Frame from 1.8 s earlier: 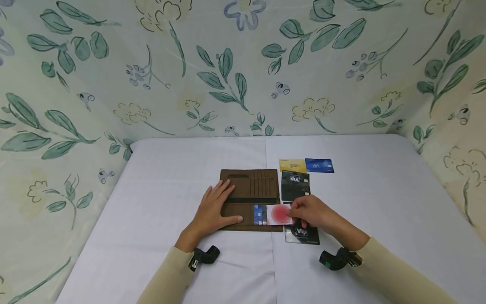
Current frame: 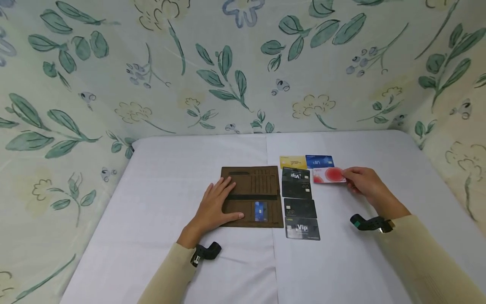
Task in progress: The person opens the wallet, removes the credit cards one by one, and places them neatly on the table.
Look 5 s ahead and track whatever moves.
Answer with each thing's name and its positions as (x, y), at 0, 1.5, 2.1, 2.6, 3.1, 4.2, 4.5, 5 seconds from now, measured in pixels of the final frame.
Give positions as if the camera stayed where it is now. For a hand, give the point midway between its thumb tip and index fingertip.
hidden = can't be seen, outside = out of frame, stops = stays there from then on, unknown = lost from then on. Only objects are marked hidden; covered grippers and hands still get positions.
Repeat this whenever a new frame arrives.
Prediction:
red and white card: (329, 176) (324, 177) (322, 177) (322, 176) (316, 176) (323, 176) stops
right hand: (346, 172) (342, 175) (342, 175) (342, 174) (325, 174) (276, 201) stops

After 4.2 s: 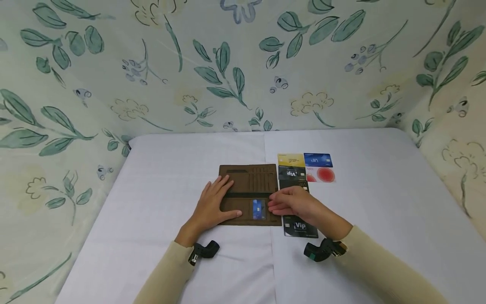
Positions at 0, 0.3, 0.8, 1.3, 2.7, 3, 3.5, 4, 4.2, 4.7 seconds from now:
right hand: (275, 199) (274, 201) (272, 200) (271, 199) (268, 204) (269, 205) (269, 206) (271, 208) stops

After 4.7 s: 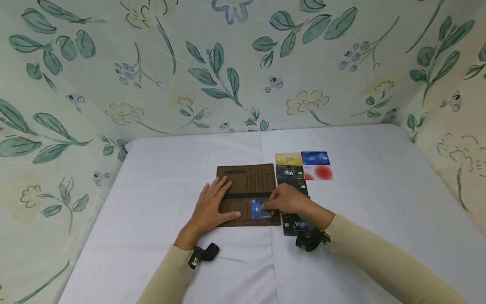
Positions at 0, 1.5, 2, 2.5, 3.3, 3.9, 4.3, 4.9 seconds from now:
right hand: (270, 208) (279, 207) (280, 208) (282, 209) (283, 209) stops

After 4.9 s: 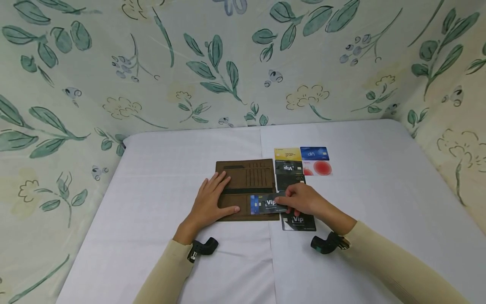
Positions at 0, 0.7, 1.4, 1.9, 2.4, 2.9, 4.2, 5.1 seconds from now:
black VIP card: (273, 203) (275, 203) (285, 197) (312, 187) (326, 185) stops
right hand: (285, 203) (288, 202) (299, 193) (328, 184) (344, 182) (344, 181) (342, 184) (296, 186)

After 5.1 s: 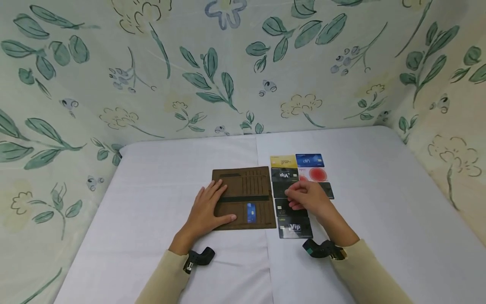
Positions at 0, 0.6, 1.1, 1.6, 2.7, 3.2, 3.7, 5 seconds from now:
right hand: (291, 192) (265, 200) (263, 202) (264, 200) (260, 201) (256, 206) (257, 207) (258, 210)

